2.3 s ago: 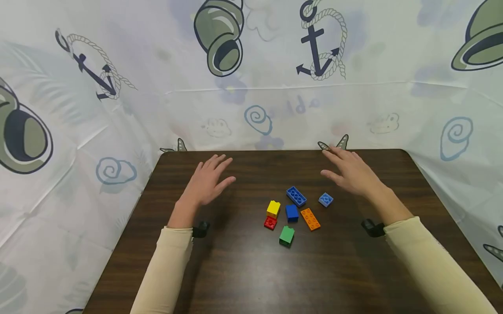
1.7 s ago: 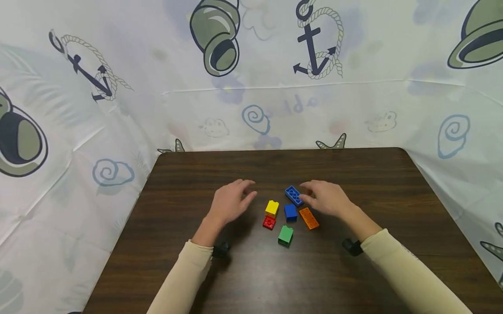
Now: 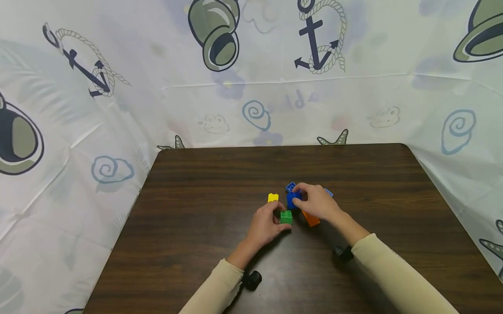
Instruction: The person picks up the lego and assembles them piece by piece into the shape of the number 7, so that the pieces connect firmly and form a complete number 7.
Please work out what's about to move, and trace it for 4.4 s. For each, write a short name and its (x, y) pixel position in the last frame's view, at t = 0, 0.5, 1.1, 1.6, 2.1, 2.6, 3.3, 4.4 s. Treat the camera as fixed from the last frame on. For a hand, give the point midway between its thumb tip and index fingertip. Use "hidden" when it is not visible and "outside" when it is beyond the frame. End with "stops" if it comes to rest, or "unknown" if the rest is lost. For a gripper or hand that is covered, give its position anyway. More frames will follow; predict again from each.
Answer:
dark blue square brick: (293, 201) (291, 199) (286, 209) stops
right hand: (286, 196) (286, 198) (279, 208) (279, 210) stops

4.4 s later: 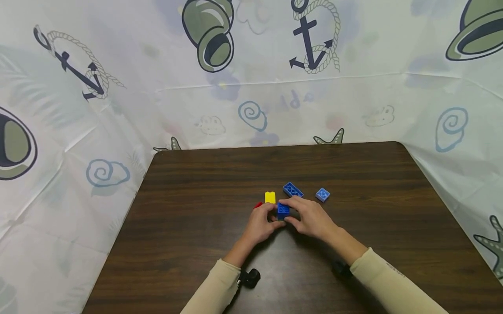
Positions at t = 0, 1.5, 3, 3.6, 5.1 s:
yellow square brick: (270, 198) (270, 198) (270, 198) (271, 197) (292, 190)
right hand: (276, 212) (277, 212) (265, 193) (267, 196) (287, 190)

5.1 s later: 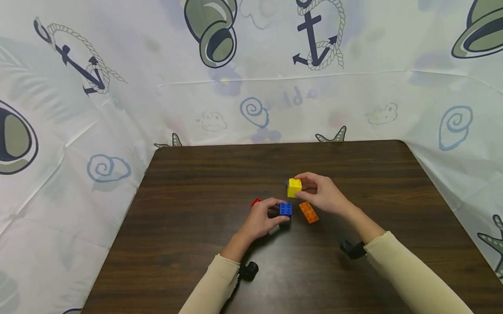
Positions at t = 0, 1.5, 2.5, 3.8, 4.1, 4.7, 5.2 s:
yellow square brick: (294, 188) (287, 205) stops
orange flat rectangular brick: (309, 212) (309, 212) (309, 212) (309, 212) (307, 211) (308, 209) (301, 190)
left hand: (281, 211) (281, 211) (282, 202) (283, 202) (283, 202) (282, 203) (278, 199)
right hand: (289, 187) (279, 205) (280, 206) (293, 202) (301, 208) (301, 210) (295, 192)

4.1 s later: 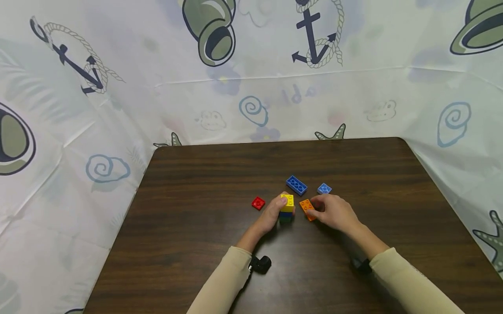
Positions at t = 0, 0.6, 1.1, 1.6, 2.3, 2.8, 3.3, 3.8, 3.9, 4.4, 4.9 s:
orange flat rectangular brick: (308, 209) (309, 207) (302, 188) (284, 194) (280, 199) stops
left hand: (283, 201) (282, 202) (278, 197) (275, 192) (274, 195) (274, 196) (279, 203) (284, 198) stops
right hand: (301, 206) (302, 208) (295, 191) (280, 196) stops

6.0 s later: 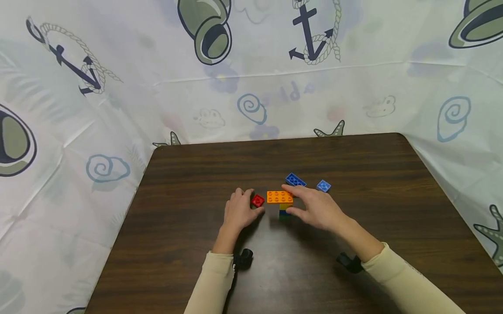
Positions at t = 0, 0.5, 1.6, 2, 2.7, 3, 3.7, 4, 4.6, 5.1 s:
light blue long brick: (296, 181) (296, 181) (298, 184) (302, 184) (290, 175) (277, 183) (268, 192) stops
left hand: (253, 199) (256, 200) (256, 197) (258, 196) (258, 194) (257, 193) (256, 191) (257, 191) (256, 190) (254, 184)
right hand: (278, 199) (290, 183) (296, 186) (295, 185) (283, 177) (271, 183) (262, 193) (266, 184) stops

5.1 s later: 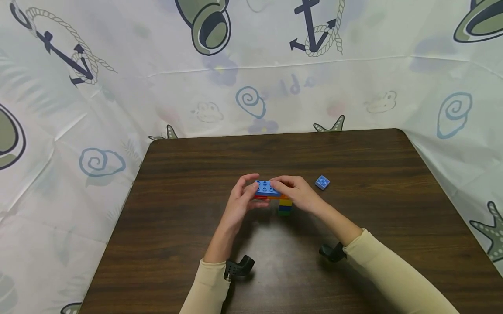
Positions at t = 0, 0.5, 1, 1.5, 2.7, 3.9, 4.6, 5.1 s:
green square brick: (284, 213) (284, 213) (284, 213) (284, 213) (284, 213) (297, 213) (285, 211) (284, 214)

